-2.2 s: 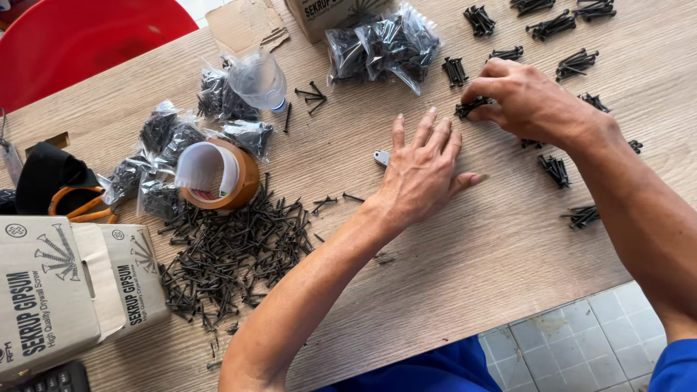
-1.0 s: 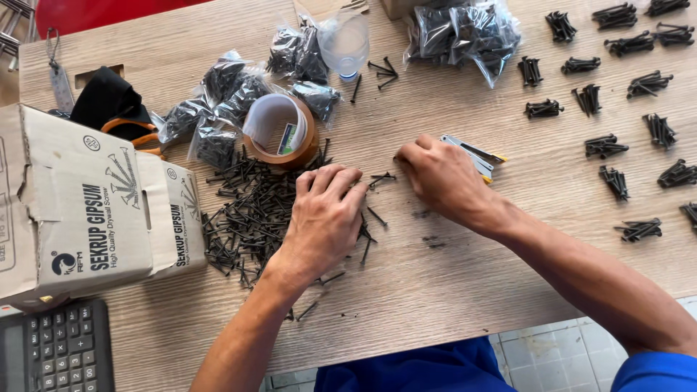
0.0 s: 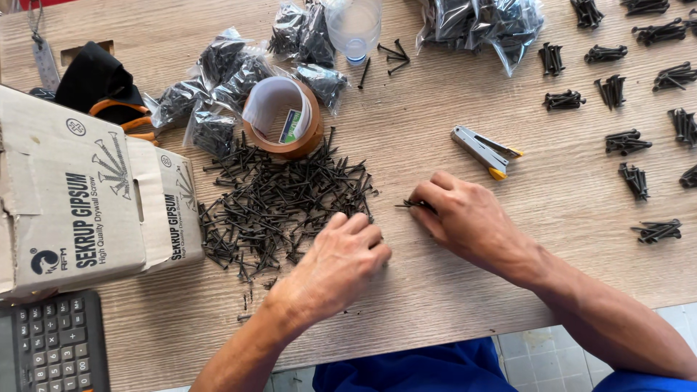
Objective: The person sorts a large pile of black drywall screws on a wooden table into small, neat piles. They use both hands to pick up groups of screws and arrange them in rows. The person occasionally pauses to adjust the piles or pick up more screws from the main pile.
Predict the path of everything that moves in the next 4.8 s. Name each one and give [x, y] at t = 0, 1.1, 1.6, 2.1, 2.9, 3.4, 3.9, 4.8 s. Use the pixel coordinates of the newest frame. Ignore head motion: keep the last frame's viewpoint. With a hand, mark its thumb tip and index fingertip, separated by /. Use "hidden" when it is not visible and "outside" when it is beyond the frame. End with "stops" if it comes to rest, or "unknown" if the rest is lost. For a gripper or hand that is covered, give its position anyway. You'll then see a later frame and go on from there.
small bunch of black screws: [416, 204] [411, 249] [418, 248] [415, 245] [413, 246] [419, 244] [420, 261] [423, 273]
left hand: [380, 262]/[375, 262] [407, 249]/[391, 257] [400, 249]/[398, 252] [406, 249]/[401, 254] [393, 251]/[391, 257] [406, 251]/[400, 259] [405, 262]/[402, 265] [410, 282]/[408, 289]
right hand: [418, 211]/[418, 201] [420, 257]/[420, 246] [422, 262]/[427, 246] [420, 259]/[423, 247] [422, 258]/[418, 247] [421, 260]/[418, 248] [420, 238]/[401, 213] [417, 221]/[396, 197]

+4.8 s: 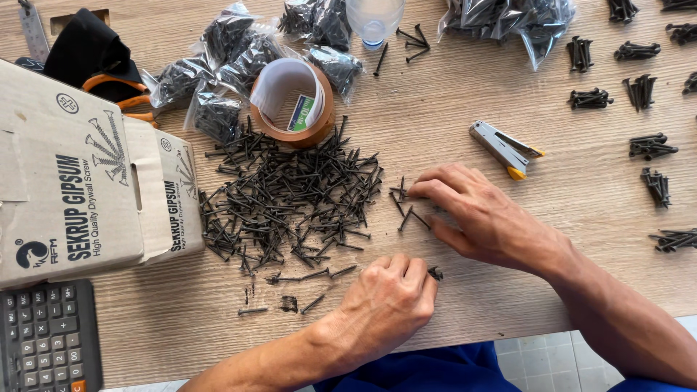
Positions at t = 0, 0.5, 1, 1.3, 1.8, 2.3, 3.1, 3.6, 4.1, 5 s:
small bunch of black screws: [432, 274] [432, 274] [433, 274] [433, 274] [432, 274] [432, 272] [418, 246] [471, 245] [599, 142] [593, 147]
left hand: [419, 283]/[416, 290] [418, 283]/[414, 291] [418, 283]/[414, 291] [418, 283]/[414, 291] [417, 283]/[413, 291] [416, 281]/[412, 288] [394, 251]/[399, 247] [462, 281]/[462, 247] [591, 227]/[580, 178] [439, 219]/[443, 213]
right hand: [430, 220]/[409, 195] [424, 223]/[439, 221] [416, 223]/[416, 203] [424, 218]/[428, 210] [421, 214]/[420, 217] [421, 222]/[422, 222] [426, 257]/[421, 243] [478, 257]/[473, 242] [584, 146]/[597, 140] [469, 200]/[468, 191]

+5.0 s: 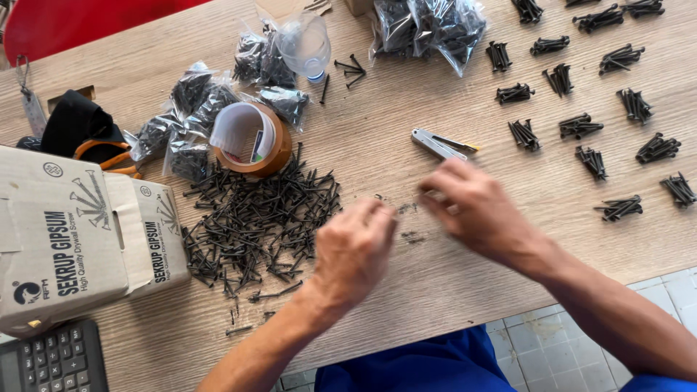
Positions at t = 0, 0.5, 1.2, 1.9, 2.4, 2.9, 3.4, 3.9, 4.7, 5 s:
small bunch of black screws: hidden hidden hidden hidden hidden [331, 205] [375, 195] [390, 197] stops
single black screw: hidden [357, 202] [174, 322] hidden hidden hidden hidden hidden hidden hidden
left hand: [390, 222]/[393, 216] [356, 207]/[355, 205] [179, 318]/[193, 319] [27, 303]/[24, 310] [51, 380]/[55, 383] [297, 246]/[297, 233] [353, 233]/[347, 205] [353, 227]/[347, 215] stops
right hand: [418, 201]/[415, 192] [380, 199]/[384, 197] [169, 330]/[167, 328] [70, 374]/[62, 360] [154, 345]/[152, 337] [349, 216]/[334, 213] [390, 223]/[387, 196] [401, 211]/[399, 192] [403, 210]/[393, 214] [400, 214]/[398, 217]

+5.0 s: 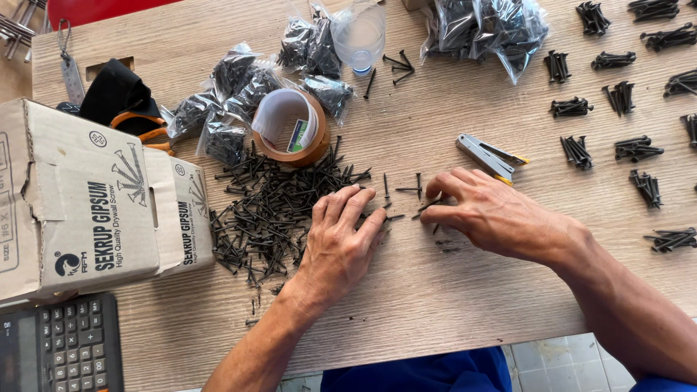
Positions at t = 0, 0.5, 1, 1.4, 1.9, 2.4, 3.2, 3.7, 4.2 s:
small bunch of black screws: [431, 205] [430, 211] [427, 214] [421, 220] [421, 204] [433, 206] [435, 217] hidden hidden
left hand: [384, 230]/[381, 215] [384, 230]/[381, 215] [383, 231]/[380, 215] [385, 230]/[381, 215] [383, 230]/[381, 215] [384, 231]/[381, 217] [371, 216]/[370, 202] [373, 240]/[364, 232] [371, 234]/[371, 238]
right hand: [438, 219]/[434, 222] [433, 221]/[435, 214] [431, 215]/[430, 212] [422, 221]/[424, 218] [432, 208]/[436, 206] [432, 207]/[441, 203] [430, 227]/[432, 217] [399, 228]/[399, 220] [405, 206]/[415, 207]

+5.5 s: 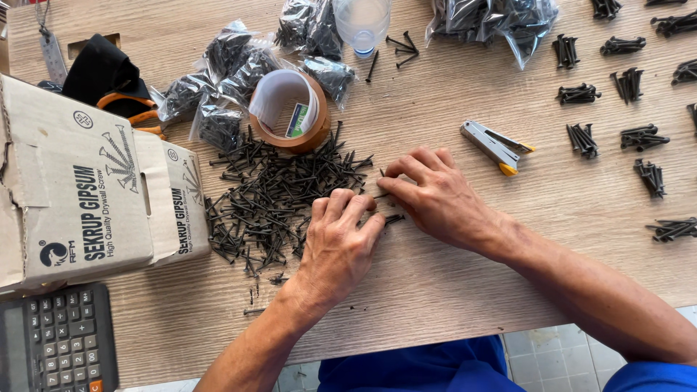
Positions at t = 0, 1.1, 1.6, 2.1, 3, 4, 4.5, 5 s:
small bunch of black screws: hidden hidden [442, 206] [439, 199] [570, 204] [590, 196] [601, 192] [601, 192]
left hand: [381, 222]/[378, 226] [386, 227]/[380, 236] [387, 225]/[378, 223] [390, 221]/[378, 219] [523, 255]/[545, 232] [514, 270]/[512, 237] [333, 185]/[334, 166] [365, 212]/[367, 183]
right hand: [388, 192]/[384, 189] [401, 228]/[404, 215] [433, 180]/[434, 171] [438, 211]/[435, 193] [571, 214]/[567, 196] [536, 230]/[533, 208] [361, 195]/[339, 168] [420, 194]/[417, 191]

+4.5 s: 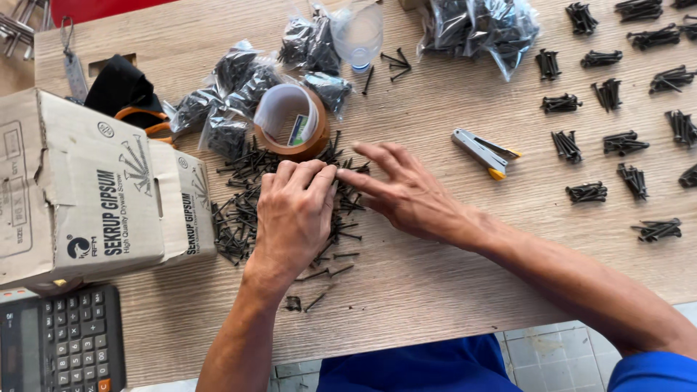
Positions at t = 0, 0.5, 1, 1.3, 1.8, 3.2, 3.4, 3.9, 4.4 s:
few black screws: hidden [408, 193] [414, 191] [412, 185] [418, 176] [419, 151] [414, 150] [426, 181] [411, 166]
left hand: [334, 188]/[334, 171] [364, 215]/[365, 187] [393, 230]/[397, 195] [402, 238]/[397, 209] [403, 239]/[399, 207] stops
right hand: [360, 198]/[339, 173] [416, 197]/[412, 194] [428, 194]/[428, 188] [418, 192]/[427, 182] [424, 172]/[433, 170] [421, 156]/[440, 158] [407, 158]/[426, 154] [431, 191]/[438, 181] [413, 175]/[424, 170]

